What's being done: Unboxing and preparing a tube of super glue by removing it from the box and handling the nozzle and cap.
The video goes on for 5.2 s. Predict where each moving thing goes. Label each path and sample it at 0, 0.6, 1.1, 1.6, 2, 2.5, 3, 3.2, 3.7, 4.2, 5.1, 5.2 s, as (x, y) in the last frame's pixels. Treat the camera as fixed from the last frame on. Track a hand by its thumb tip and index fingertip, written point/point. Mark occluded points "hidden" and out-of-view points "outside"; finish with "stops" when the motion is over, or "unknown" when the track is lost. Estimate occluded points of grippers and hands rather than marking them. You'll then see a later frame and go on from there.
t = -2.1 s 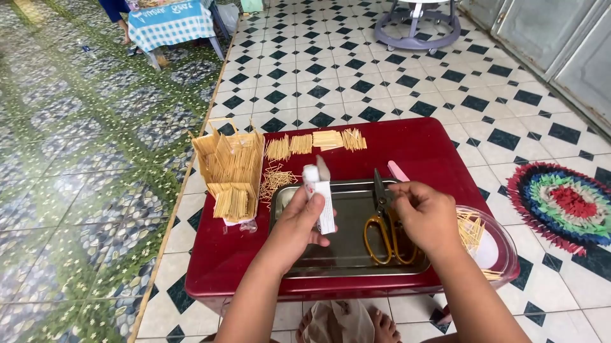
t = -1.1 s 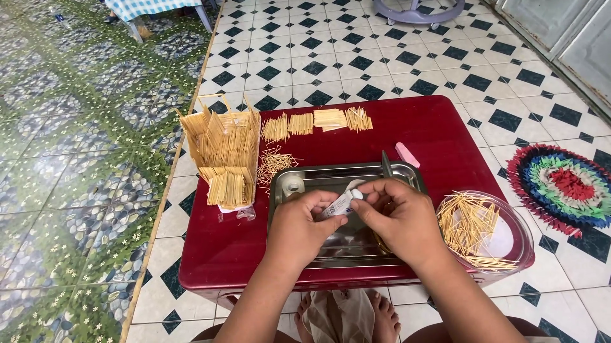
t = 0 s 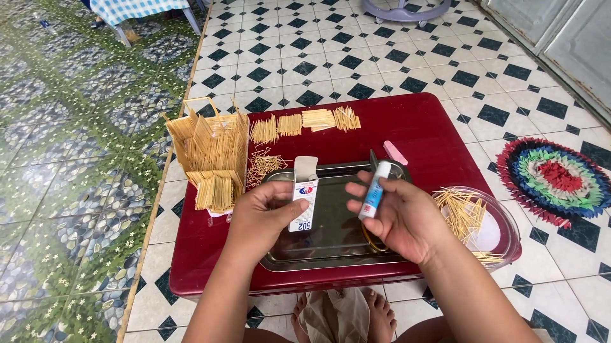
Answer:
white 502 glue box: (304, 203) (301, 195) (302, 196) (303, 196) (306, 197) (308, 199) (311, 201) (312, 203) (312, 203) (307, 199) (315, 200) (316, 202)
blue and white liquid glue stick: (374, 191) (366, 174) (364, 171) (378, 167) (375, 171) (375, 178) (377, 183) (380, 188) (384, 188) (438, 170) (436, 174) (438, 175)
left hand: (310, 207)/(301, 192) (304, 193)/(298, 183) (306, 194)/(298, 182) (307, 194)/(299, 183) (310, 195)/(304, 185) (311, 196)/(305, 186) (309, 201)/(308, 188) (310, 202)/(310, 188) (310, 202)/(310, 186) (304, 198)/(305, 184) (312, 199)/(312, 186) (315, 199)/(313, 187)
right hand: (388, 177)/(365, 176) (369, 188)/(361, 173) (369, 177)/(357, 177) (387, 171)/(369, 171) (391, 167)/(361, 170) (391, 169)/(356, 169) (383, 181)/(365, 175) (380, 194)/(368, 179) (382, 193)/(368, 182) (433, 174)/(425, 159) (426, 176)/(422, 166) (427, 177)/(424, 168)

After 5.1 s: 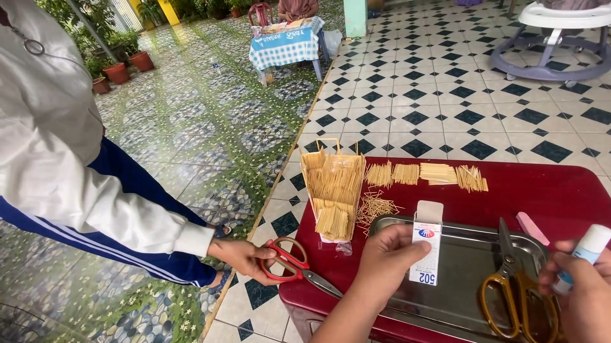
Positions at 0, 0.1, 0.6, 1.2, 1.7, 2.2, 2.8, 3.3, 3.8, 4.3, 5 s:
blue and white liquid glue stick: (580, 259) (582, 261) (583, 262) (582, 262) (595, 247) (559, 255) (552, 263) (562, 262) stops
right hand: (565, 258)/(560, 246) (566, 260)/(561, 248) (565, 260)/(565, 250) (563, 260)/(561, 249) (574, 252)/(565, 245) (549, 271)/(542, 264) (539, 275)/(537, 267) (547, 274)/(544, 263) stops

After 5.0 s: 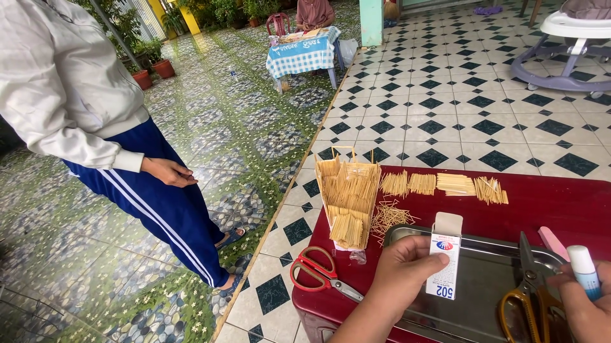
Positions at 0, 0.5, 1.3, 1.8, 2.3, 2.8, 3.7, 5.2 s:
white 502 glue box: (443, 265) (443, 263) (443, 262) (433, 253) (426, 251) (442, 263) (460, 263) (376, 207)
blue and white liquid glue stick: (586, 274) (587, 272) (588, 270) (585, 264) (591, 269) (532, 263) (542, 255) (406, 225)
left hand: (442, 261)/(441, 248) (443, 259)/(440, 247) (440, 258)/(440, 245) (431, 251)/(431, 238) (428, 247)/(424, 235) (446, 260)/(441, 247) (466, 282)/(457, 258) (376, 206)/(367, 197)
right hand: (565, 284)/(565, 271) (566, 280)/(568, 267) (570, 283)/(570, 263) (569, 277)/(557, 263) (563, 273)/(556, 261) (525, 263)/(512, 249) (527, 262)/(548, 234) (404, 232)/(407, 217)

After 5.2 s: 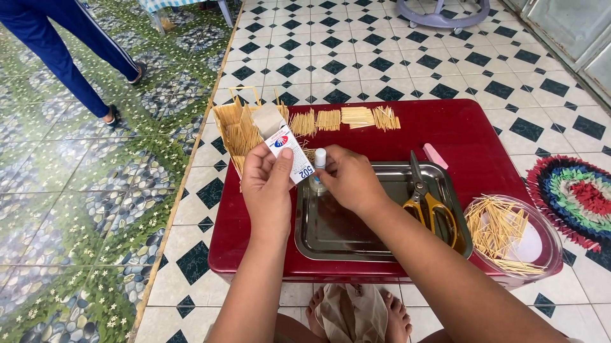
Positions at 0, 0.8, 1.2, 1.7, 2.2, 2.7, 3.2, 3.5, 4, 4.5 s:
white 502 glue box: (287, 152) (368, 186) (375, 191) (371, 196) (376, 198) (375, 195) (376, 196) (379, 200) (385, 205) (359, 186)
small white super glue bottle: hidden hidden hidden hidden (393, 186) (391, 185) (392, 187) (404, 193) (406, 193) (421, 179)
left hand: (286, 151)/(277, 144) (372, 194)/(358, 174) (379, 208)/(370, 189) (383, 207)/(371, 190) (375, 208)/(374, 189) (371, 204)/(370, 187) (370, 204)/(370, 188) (374, 202)/(379, 192) (379, 210)/(384, 196) (360, 202)/(353, 185)
right hand: (320, 175)/(322, 159) (435, 192)/(438, 160) (425, 207)/(408, 190) (421, 208)/(408, 188) (417, 218)/(405, 195) (413, 214)/(409, 203) (412, 212)/(399, 208) (407, 200)/(401, 214) (405, 204)/(405, 214) (456, 170)/(447, 168)

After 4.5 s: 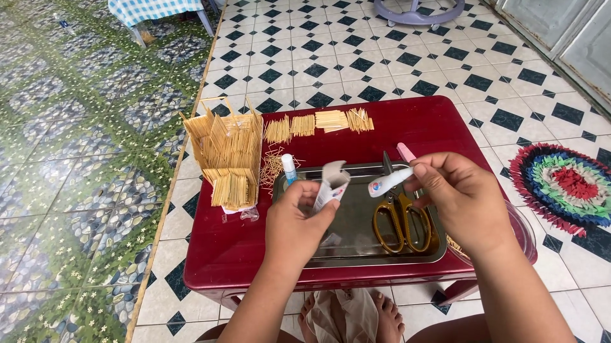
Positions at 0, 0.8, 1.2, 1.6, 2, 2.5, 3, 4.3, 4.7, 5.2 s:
white 502 glue box: (329, 192) (318, 200) (330, 214) (350, 225) (346, 222) (317, 211) hidden hidden (321, 242) (321, 242)
small white super glue bottle: (388, 182) (388, 191) (382, 202) (376, 205) (369, 198) (378, 196) (349, 199) (346, 211) stops
small white super glue cap: (409, 171) (404, 179) (397, 188) (385, 187) (375, 186) (389, 178) (350, 183) (338, 195) stops
left hand: (332, 208)/(324, 192) (317, 200)/(315, 188) (330, 205)/(331, 196) (351, 216)/(355, 209) (345, 214)/(350, 203) (329, 208)/(314, 196) (352, 211)/(350, 194) (339, 198)/(350, 194) (337, 197)/(342, 186) (339, 196)/(350, 178)
right hand: (419, 170)/(412, 169) (419, 172)/(410, 172) (407, 178)/(397, 180) (398, 175)/(386, 176) (371, 196)/(369, 185) (387, 190)/(382, 172) (355, 218)/(352, 187) (345, 226)/(349, 235) stops

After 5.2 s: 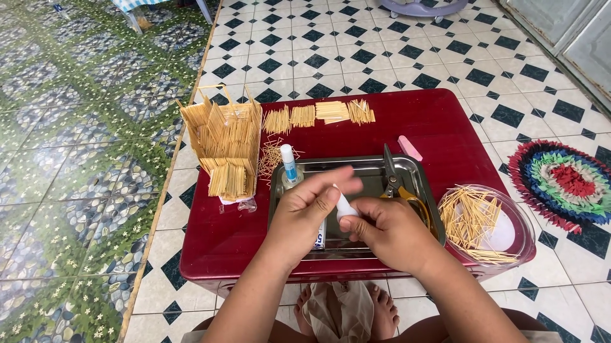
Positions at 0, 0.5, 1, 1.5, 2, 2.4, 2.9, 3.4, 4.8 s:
small white super glue cap: (337, 191) (339, 195) (330, 192) (334, 190) (336, 190) (336, 189) (332, 191) (335, 190) (321, 192)
left hand: (339, 189)/(350, 171) (336, 183)/(349, 174) (346, 197)/(335, 194) (341, 193)/(337, 180) (333, 188)/(342, 175) (341, 190)/(348, 168) (349, 199)/(340, 180) (339, 193)/(342, 181) (319, 176)/(323, 178)

